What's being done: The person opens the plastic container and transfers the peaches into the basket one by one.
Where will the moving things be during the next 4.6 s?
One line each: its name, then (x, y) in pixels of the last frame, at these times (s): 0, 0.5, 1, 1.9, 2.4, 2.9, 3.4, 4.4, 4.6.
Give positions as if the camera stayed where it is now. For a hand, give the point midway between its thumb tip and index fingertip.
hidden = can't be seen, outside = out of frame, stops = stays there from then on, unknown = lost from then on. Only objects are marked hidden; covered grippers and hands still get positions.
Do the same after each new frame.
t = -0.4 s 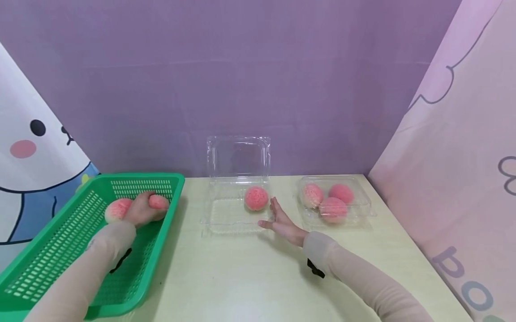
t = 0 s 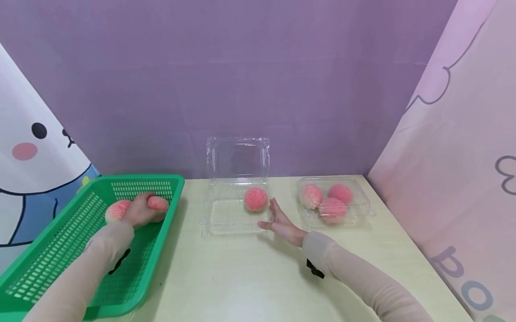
left hand: (157, 201) (152, 191) (177, 175) (240, 194) (252, 193) (254, 197) (257, 199) stops

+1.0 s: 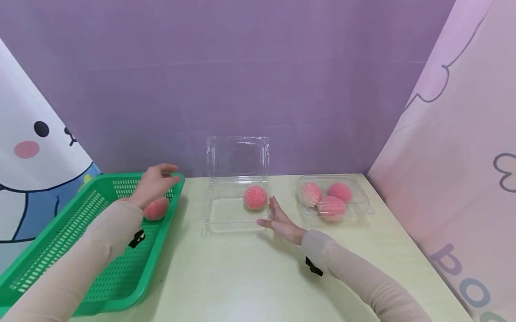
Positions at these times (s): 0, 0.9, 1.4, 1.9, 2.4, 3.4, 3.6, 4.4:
pink peach: (256, 199) (256, 199) (256, 199) (256, 198) (257, 198) (257, 199) (258, 199) (249, 190)
left hand: (178, 173) (239, 192) (251, 191) (253, 195) (257, 197) (259, 200) (259, 200) (252, 191)

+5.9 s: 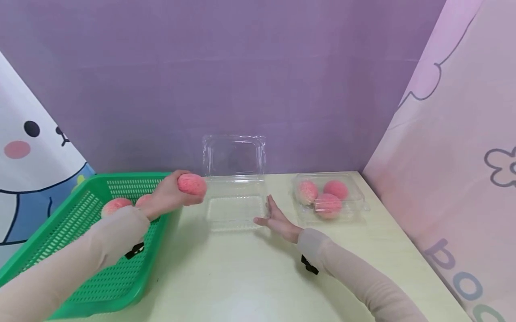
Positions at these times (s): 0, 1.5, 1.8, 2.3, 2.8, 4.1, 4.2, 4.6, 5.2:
pink peach: (192, 186) (117, 218) (115, 227) (110, 228) (112, 232) (107, 233) (107, 233) (107, 233) (101, 235)
left hand: (195, 186) (120, 216) (115, 224) (113, 229) (110, 231) (105, 234) (106, 234) (105, 232) (115, 205)

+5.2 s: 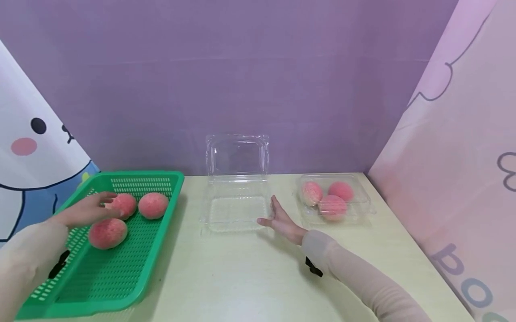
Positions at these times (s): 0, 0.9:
left hand: (119, 203) (216, 203)

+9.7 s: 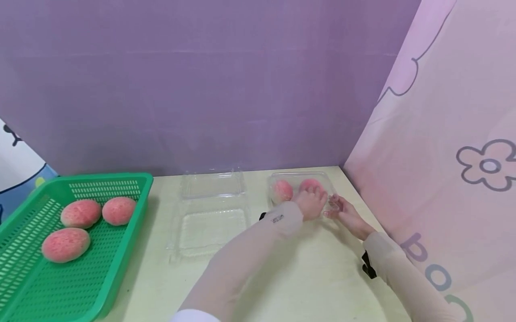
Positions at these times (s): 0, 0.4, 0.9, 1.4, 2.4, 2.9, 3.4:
clear plastic clamshell container: (300, 196) (300, 195) (301, 195) (302, 194) (302, 192) (302, 190) (302, 185)

